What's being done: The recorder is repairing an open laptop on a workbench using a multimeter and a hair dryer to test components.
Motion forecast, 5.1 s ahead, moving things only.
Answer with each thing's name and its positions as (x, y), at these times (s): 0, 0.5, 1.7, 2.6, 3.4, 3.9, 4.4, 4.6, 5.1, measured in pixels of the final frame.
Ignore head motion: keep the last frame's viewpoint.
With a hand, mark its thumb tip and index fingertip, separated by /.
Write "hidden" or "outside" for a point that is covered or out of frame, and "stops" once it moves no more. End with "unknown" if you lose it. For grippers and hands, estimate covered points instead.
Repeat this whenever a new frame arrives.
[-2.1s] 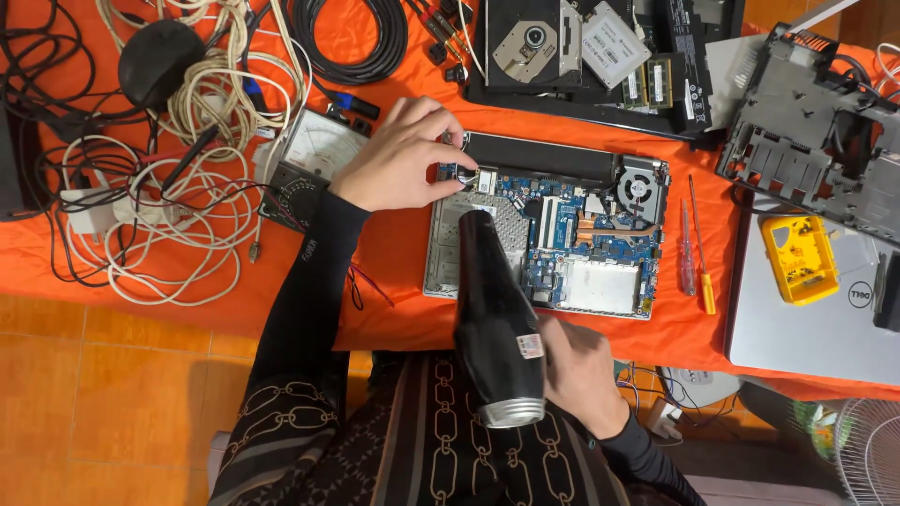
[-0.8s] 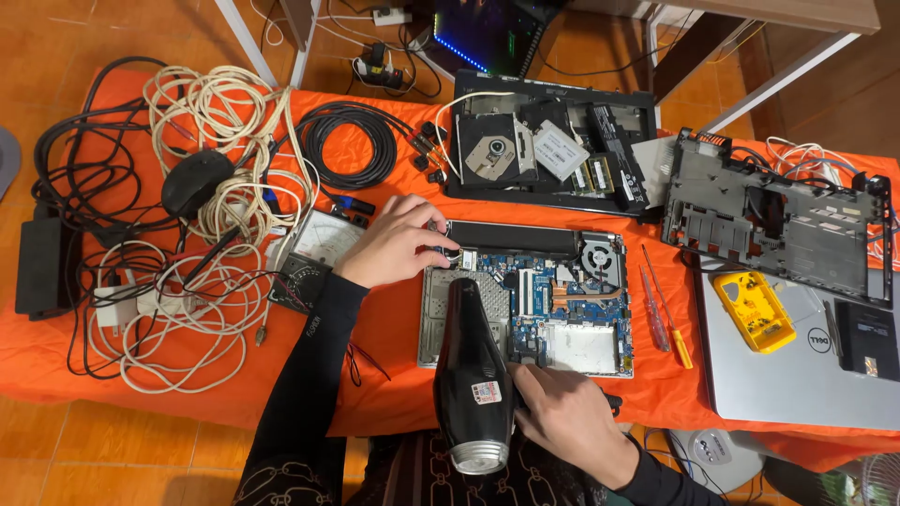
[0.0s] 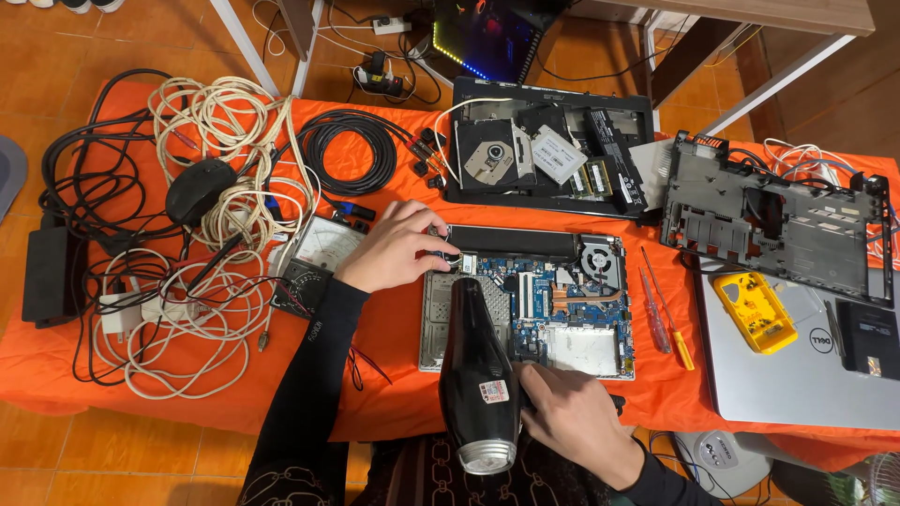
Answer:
black hair dryer: (478, 379) (479, 378) (483, 372) (567, 283) (562, 299) (556, 307) (545, 312) stops
right hand: (526, 413)/(525, 373) (527, 414)/(525, 374) (529, 406)/(531, 371) (551, 331)/(551, 324) (539, 337)/(538, 323) (537, 343)/(535, 325) (529, 353)/(532, 325) (529, 351)/(531, 321) (533, 348)/(530, 332)

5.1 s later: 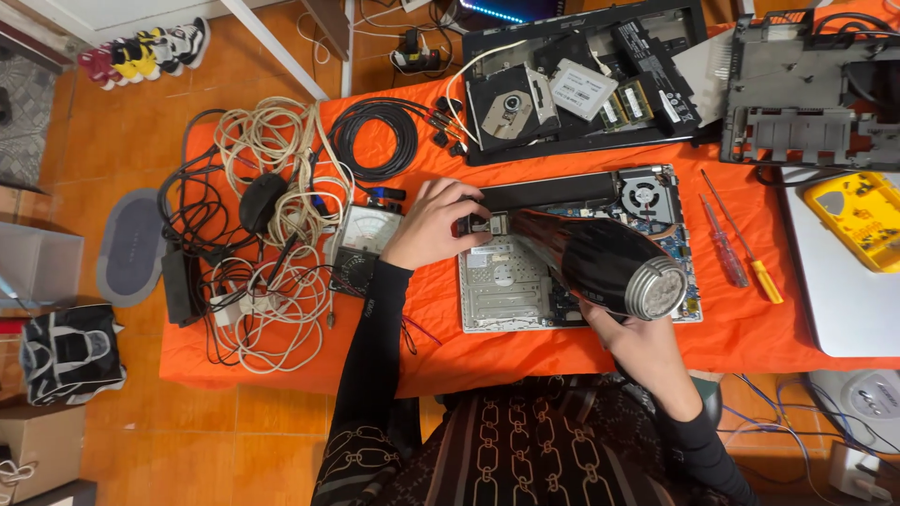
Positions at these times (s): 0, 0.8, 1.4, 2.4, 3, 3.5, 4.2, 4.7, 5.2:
black hair dryer: (605, 264) (641, 265) (631, 255) (583, 94) (386, 86) (380, 113) (361, 125) stops
red multimeter probe: hidden hidden hidden hidden hidden hidden hidden (237, 255) (364, 217)
small circuit board: (472, 225) (469, 224) (469, 221) hidden (397, 218) (403, 227) hidden hidden hidden
left hand: (487, 241)/(482, 221) (481, 243)/(477, 224) (482, 239)/(481, 220) (358, 200)/(350, 190) (405, 219)/(389, 205) (412, 210)/(403, 199) (257, 240)/(245, 224) (246, 266)/(232, 264) (353, 238)/(346, 218)
right hand: (587, 304)/(583, 288) (606, 308)/(615, 315) (599, 302)/(603, 307) (538, 191)/(543, 173) (377, 132)/(377, 130) (382, 145)/(385, 153) (564, 188)/(552, 168) (559, 202)/(545, 189) (544, 211)/(534, 184)

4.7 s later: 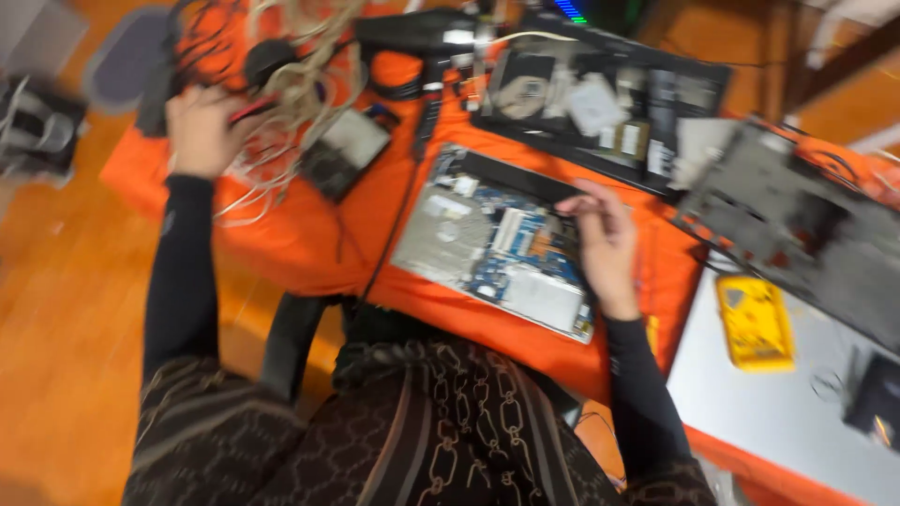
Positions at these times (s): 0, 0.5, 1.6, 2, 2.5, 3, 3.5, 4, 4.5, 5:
red multimeter probe: (253, 110) (398, 126) (545, 220) (536, 197) (555, 212) (511, 190) (500, 181) (484, 160) (490, 205) (474, 164)
black multimeter probe: hidden hidden (536, 198) (492, 146) (504, 203) (540, 216) (549, 208) (556, 201) (546, 200) (556, 181)
left hand: (258, 124)/(245, 116) (378, 142)/(381, 119) (533, 226)/(559, 207) (500, 163)/(500, 148) (508, 220)/(510, 209) (516, 219)/(523, 197) (501, 200)/(496, 173) (487, 160)/(489, 141) (491, 225)/(493, 209) (445, 150)/(442, 132)
right hand: (581, 202)/(575, 184) (567, 201)/(571, 172) (555, 206)/(559, 182) (555, 208)/(558, 183) (553, 205)/(563, 170) (528, 223)/(537, 197) (556, 203)/(558, 193) (557, 203)/(567, 195) (562, 202)/(573, 186) (559, 192)/(572, 184)

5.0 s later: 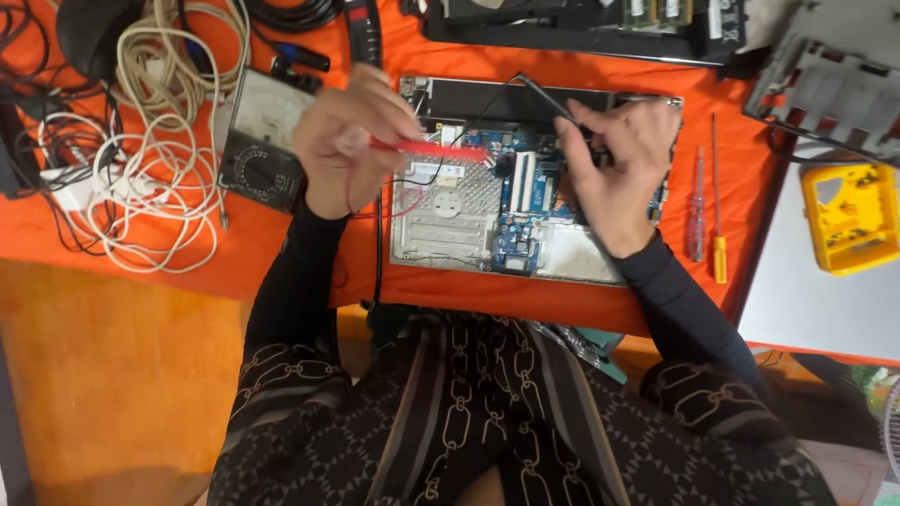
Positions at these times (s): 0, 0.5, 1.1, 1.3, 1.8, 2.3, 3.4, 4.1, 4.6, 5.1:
red multimeter probe: (433, 149) (488, 196) (509, 196) (515, 193) (569, 151) (573, 157) (561, 154) (487, 171) (473, 175) (468, 176)
black multimeter probe: (551, 101) (531, 147) (466, 174) (469, 170) (401, 119) (390, 82) (340, 90) (403, 75) (444, 81) (446, 86)
left hand: (385, 146)/(371, 113) (486, 217)/(487, 199) (502, 209)/(504, 201) (508, 215)/(513, 198) (372, 117)/(396, 81) (362, 95)/(399, 57) (375, 83)/(362, 71) (422, 90)/(424, 81) (460, 114)/(452, 96) (461, 117)/(454, 100)
right hand: (559, 125)/(576, 110) (550, 159)/(560, 141) (511, 211)/(519, 169) (517, 199)/(519, 164) (555, 174)/(562, 158) (555, 174)/(566, 159) (554, 179)/(551, 153) (501, 212)/(492, 175) (490, 215)/(478, 182) (489, 214)/(474, 184)

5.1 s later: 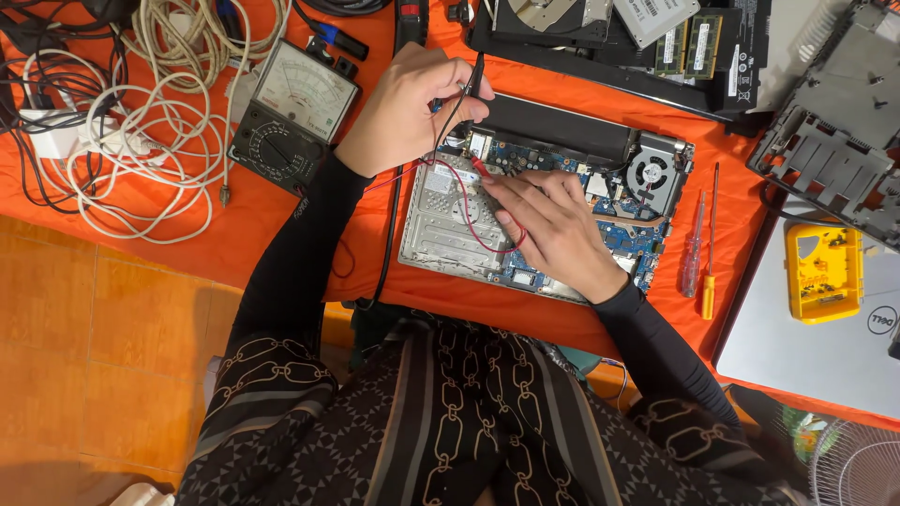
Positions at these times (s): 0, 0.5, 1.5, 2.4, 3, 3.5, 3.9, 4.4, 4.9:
black multimeter probe: (475, 76) (477, 76) (479, 84) (476, 96) stops
left hand: (485, 111)/(481, 92) (484, 110)/(480, 93) (488, 116)/(484, 98) (486, 130)/(482, 113) stops

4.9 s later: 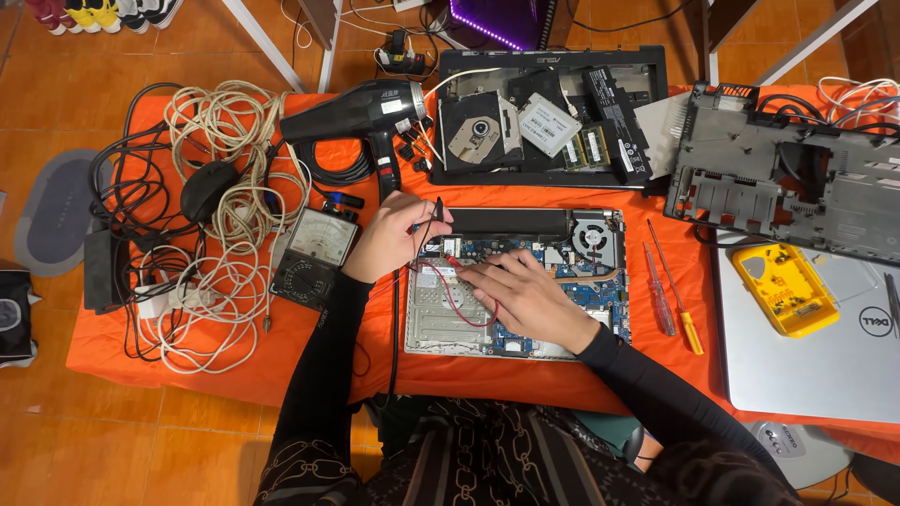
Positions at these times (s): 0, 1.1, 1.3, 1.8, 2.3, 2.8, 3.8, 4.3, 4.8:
red multimeter probe: (456, 263) (451, 262) (452, 263) (454, 262) (453, 262) (454, 262) (506, 240) stops
black multimeter probe: (437, 209) (445, 210) (442, 211) (439, 211) (439, 212) (439, 214) (431, 229) stops
left hand: (451, 232)/(442, 222) (449, 229)/(446, 221) (449, 229)/(446, 221) (443, 224)/(443, 220) (442, 224)/(443, 221) (444, 228)/(443, 222) (453, 257)/(434, 226) (444, 264)/(430, 233) (442, 263)/(429, 235)
right hand: (476, 296)/(460, 270) (471, 292)/(458, 268) (471, 291)/(458, 269) (474, 291)/(459, 268) (475, 293)/(459, 270) (477, 295)/(460, 271) (506, 271)/(496, 268) stops

